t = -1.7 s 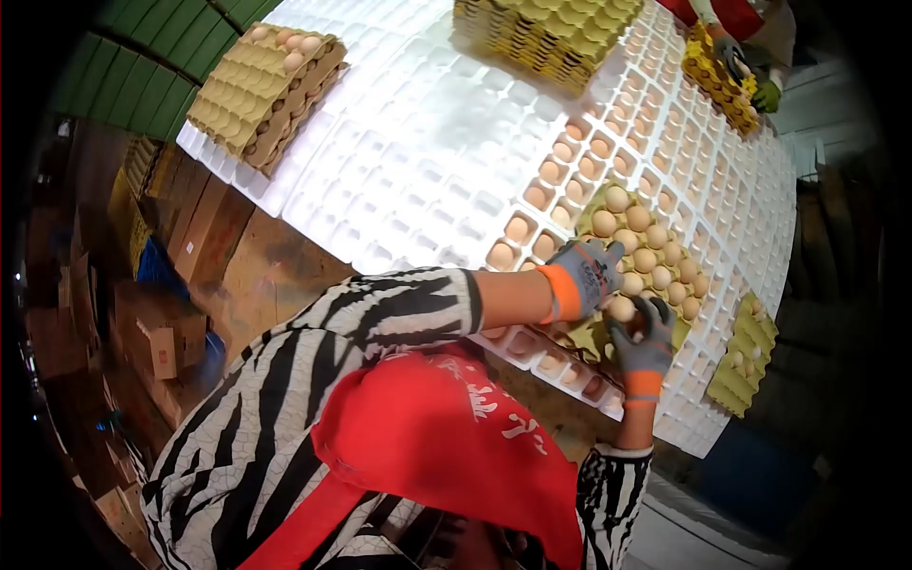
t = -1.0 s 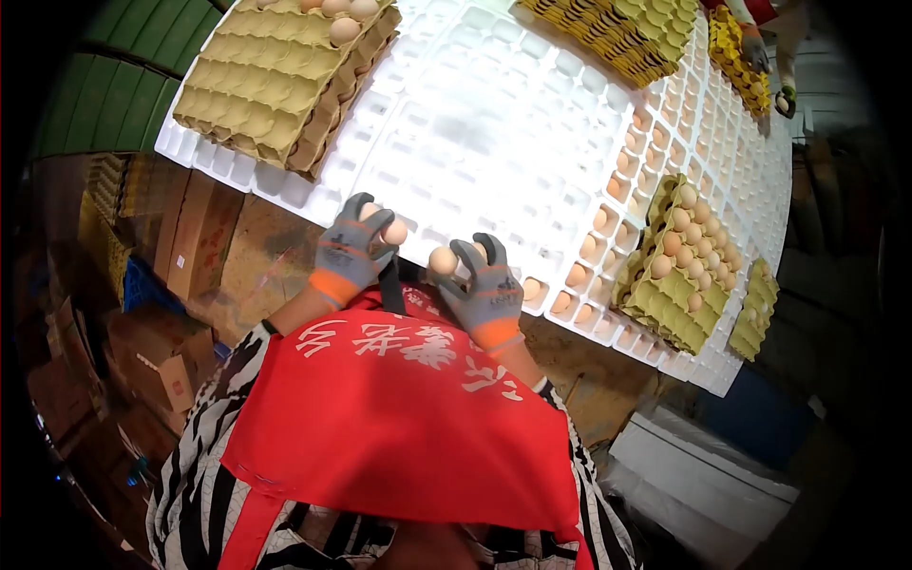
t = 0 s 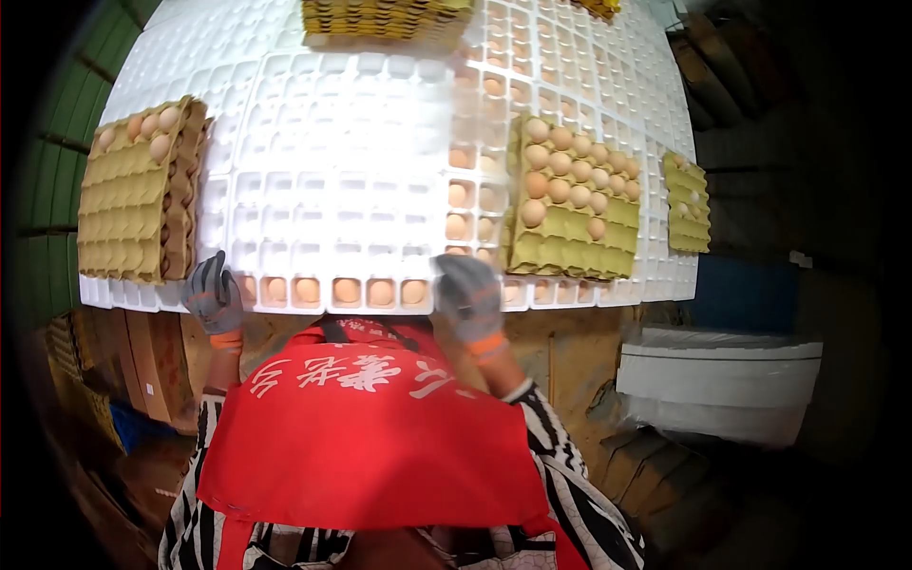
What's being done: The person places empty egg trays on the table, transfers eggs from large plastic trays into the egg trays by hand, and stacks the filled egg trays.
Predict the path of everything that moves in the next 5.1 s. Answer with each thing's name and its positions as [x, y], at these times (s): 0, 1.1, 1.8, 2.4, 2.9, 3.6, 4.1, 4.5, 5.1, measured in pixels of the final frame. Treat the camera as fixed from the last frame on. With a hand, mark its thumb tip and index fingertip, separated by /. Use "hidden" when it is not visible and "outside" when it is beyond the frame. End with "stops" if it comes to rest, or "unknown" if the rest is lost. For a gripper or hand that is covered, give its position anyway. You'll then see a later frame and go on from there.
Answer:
handful of brown eggs: hidden [514, 176] [508, 190] [274, 256] [261, 259] [261, 259] hidden hidden hidden
handful of brown eggs: hidden [634, 205] [620, 203] [308, 254] [333, 257] hidden hidden hidden hidden
handful of brown eggs: hidden hidden hidden hidden hidden [545, 154] [543, 143] [569, 151] [536, 134]
handful of brown eggs: hidden hidden hidden hidden hidden [630, 181] [649, 186] [621, 172] [627, 153]
left hand: [222, 273]/[219, 252] [552, 189]/[564, 165] [530, 212]/[518, 177] [258, 272]/[253, 242] [213, 262]/[199, 233] [469, 247]/[485, 217] [548, 148]/[544, 128] [582, 158]/[577, 140] [544, 156]/[542, 124]
right hand: [445, 284]/[442, 261] [627, 212]/[628, 189] [609, 210]/[609, 194] [312, 272]/[308, 247] [367, 261]/[351, 238] [598, 241]/[606, 222] [634, 188]/[633, 174] [612, 181]/[610, 164] [624, 162]/[624, 150]

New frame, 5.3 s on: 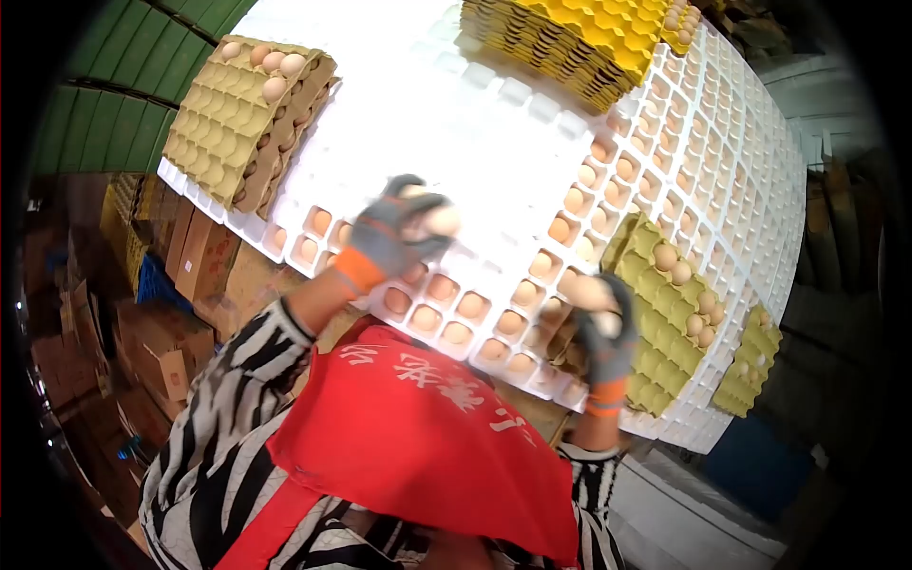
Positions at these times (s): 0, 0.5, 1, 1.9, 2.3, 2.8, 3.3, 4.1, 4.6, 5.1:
handful of brown eggs: [432, 215] [377, 216] [360, 207] [360, 207] [360, 207] [360, 207] hidden hidden hidden hidden
handful of brown eggs: [593, 301] [417, 241] [451, 257] hidden hidden hidden hidden hidden hidden hidden
handful of brown eggs: hidden hidden hidden [690, 322] [689, 279] [689, 275] [387, 190] [377, 178] stops
handful of brown eggs: hidden hidden hidden [726, 362] [731, 327] [713, 309] [542, 306] [477, 227] stops
brown egg: hidden hidden hidden hidden [669, 259] [669, 259] [669, 259] [669, 259] [669, 259] [659, 244]
left hand: [441, 245]/[442, 202] [367, 228]/[374, 198] [329, 188]/[338, 170] [688, 343]/[708, 332] [718, 279]/[717, 276] [690, 291]/[695, 274] [400, 203]/[395, 173] [367, 183]/[366, 149] [371, 183]/[371, 151] [404, 232]/[403, 198]
right hand: [577, 312]/[608, 279] [421, 259]/[432, 229] [483, 285]/[496, 255] [715, 366]/[738, 358] [721, 328]/[738, 312] [703, 318]/[723, 299] [545, 324]/[533, 296] [477, 231]/[488, 212] [574, 260]/[598, 233] [657, 266]/[680, 249]

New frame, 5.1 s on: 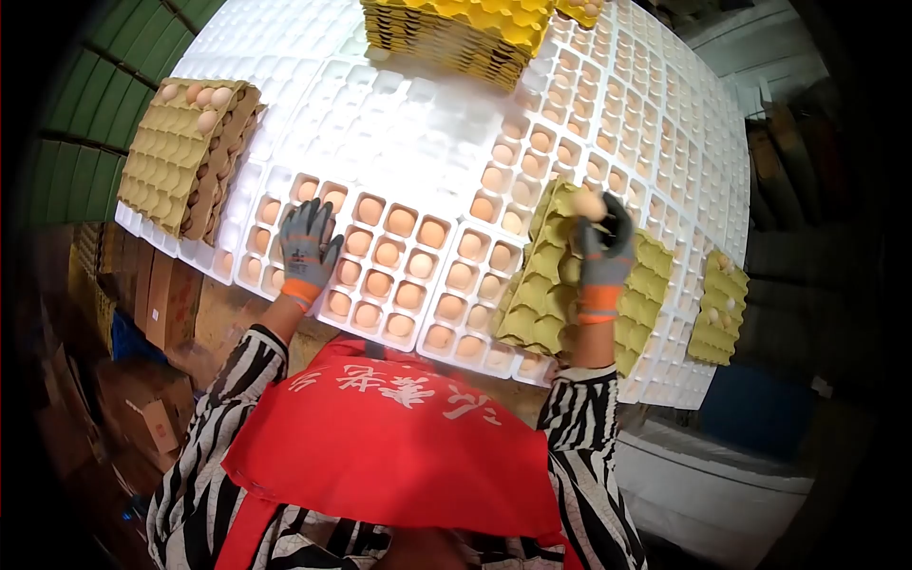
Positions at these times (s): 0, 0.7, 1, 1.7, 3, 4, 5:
green cardboard egg tray: [584, 278] [589, 281] [623, 250] outside outside stops
brown egg: [589, 205] [446, 197] stops
handful of brown eggs: hidden hidden hidden hidden hidden [521, 317] [543, 260]
handful of brown eggs: hidden hidden hidden hidden hidden [583, 338] [573, 280]
left hand: [333, 235]/[327, 202] [491, 281]/[487, 250] [531, 278]/[541, 231] [270, 264]/[270, 242] [283, 249]/[290, 222] [513, 324]/[525, 300] [544, 284]/[544, 277]
right hand: [576, 216]/[598, 196] [642, 332]/[653, 328] [666, 350]/[674, 334] [472, 32]/outside [480, 29]/[489, 2] [588, 353]/[601, 332] [565, 303]/[577, 277]

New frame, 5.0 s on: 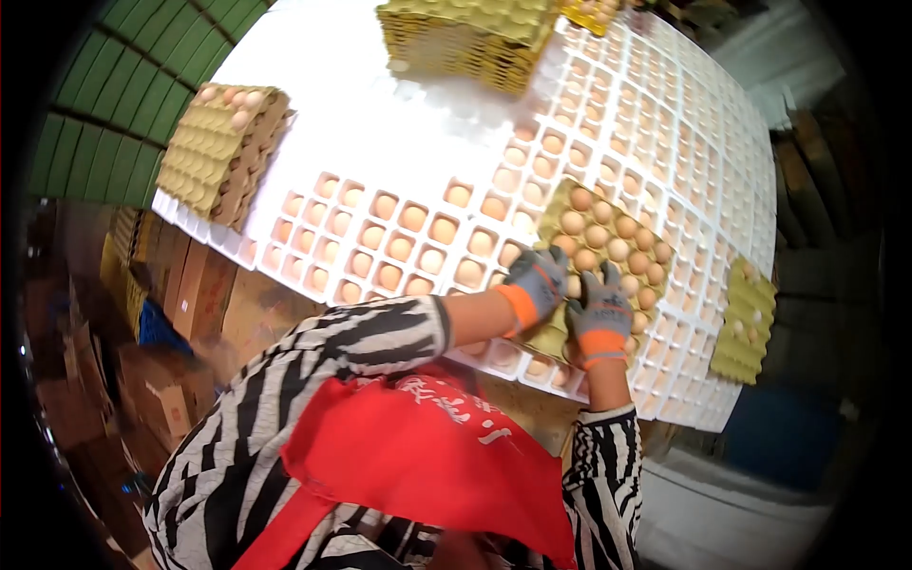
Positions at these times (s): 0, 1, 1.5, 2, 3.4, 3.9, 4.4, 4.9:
handful of brown eggs: [553, 259] [327, 150] [342, 154] [342, 154] [342, 154] [342, 154] hidden hidden
handful of brown eggs: [587, 285] [382, 168] [427, 185] [427, 185] [427, 185] [427, 185] hidden hidden
handful of brown eggs: hidden hidden hidden hidden [597, 248] [408, 205] [372, 134] [352, 127]
handful of brown eggs: hidden hidden hidden hidden [622, 280] [621, 246] [400, 136] [427, 146]
left hand: [552, 282]/[552, 275] [322, 143]/[324, 123] [323, 139]/[332, 121] [480, 238]/[496, 211] [587, 278]/[588, 259] [413, 210]/[407, 193] [368, 140]/[371, 121] [337, 119]/[348, 100]
right hand: [572, 301]/[585, 275] [355, 164]/[365, 147] [413, 160]/[414, 141] [603, 327]/[619, 305] [615, 285]/[629, 268] [611, 255]/[627, 236] [400, 141]/[410, 128] [448, 143]/[447, 125]

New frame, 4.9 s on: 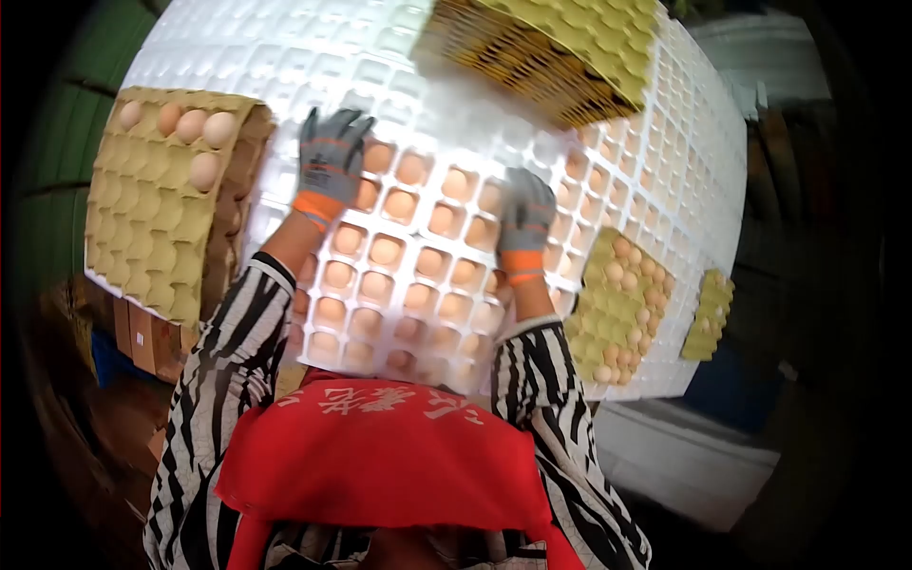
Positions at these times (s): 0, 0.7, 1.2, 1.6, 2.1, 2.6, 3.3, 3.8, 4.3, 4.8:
handful of brown eggs: hidden hidden [619, 357] [632, 352] [637, 336] [435, 134] [394, 124] hidden hidden hidden
handful of brown eggs: hidden hidden [632, 395] [639, 386] [641, 360] [539, 224] [503, 164] hidden hidden hidden
handful of brown eggs: hidden hidden hidden hidden hidden hidden hidden hidden [652, 335] [668, 307]
handful of brown eggs: hidden hidden hidden hidden hidden hidden hidden hidden [669, 356] [683, 340]
left hand: [353, 143]/[369, 116] [602, 394]/[615, 380] [622, 365]/[627, 353] [631, 365]/[639, 358] [630, 360]/[635, 344] [462, 159]/[444, 127] [373, 105]/[384, 84] [557, 234]/[575, 212] [652, 337]/[657, 326] [664, 311]/[674, 300]
right hand: [515, 196]/[517, 174] [617, 393]/[628, 376] [638, 386]/[645, 377] [649, 386]/[654, 368] [644, 370]/[651, 358] [539, 244]/[557, 216] [525, 152]/[527, 131] [646, 345]/[658, 327] [665, 351]/[672, 340] [682, 340]/[688, 320]

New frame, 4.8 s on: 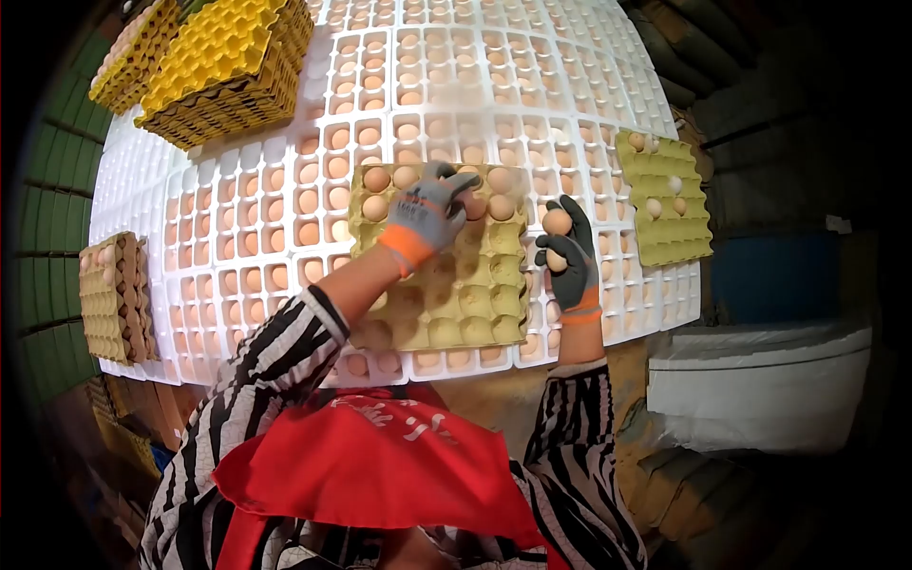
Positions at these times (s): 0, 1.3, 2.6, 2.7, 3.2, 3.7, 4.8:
handful of brown eggs: [467, 204] [181, 174] hidden hidden hidden hidden hidden
handful of brown eggs: [557, 238] [224, 159] hidden hidden hidden hidden hidden
handful of brown eggs: hidden hidden [373, 201] [369, 205] [374, 195] [365, 167] [148, 254]
handful of brown eggs: hidden hidden [498, 179] [524, 176] [486, 174] [438, 174] [143, 224]
left hand: [464, 212]/[473, 190] [183, 180]/[184, 165] [378, 224]/[386, 198] [368, 211]/[372, 190] [365, 191]/[377, 169] [367, 188]/[361, 176] [162, 281]/[151, 261]
right hand: [548, 238]/[551, 206] [220, 166]/[227, 147] [505, 193]/[502, 158] [517, 190]/[523, 161] [478, 183]/[481, 154] [437, 189]/[445, 160] [140, 237]/[143, 223]

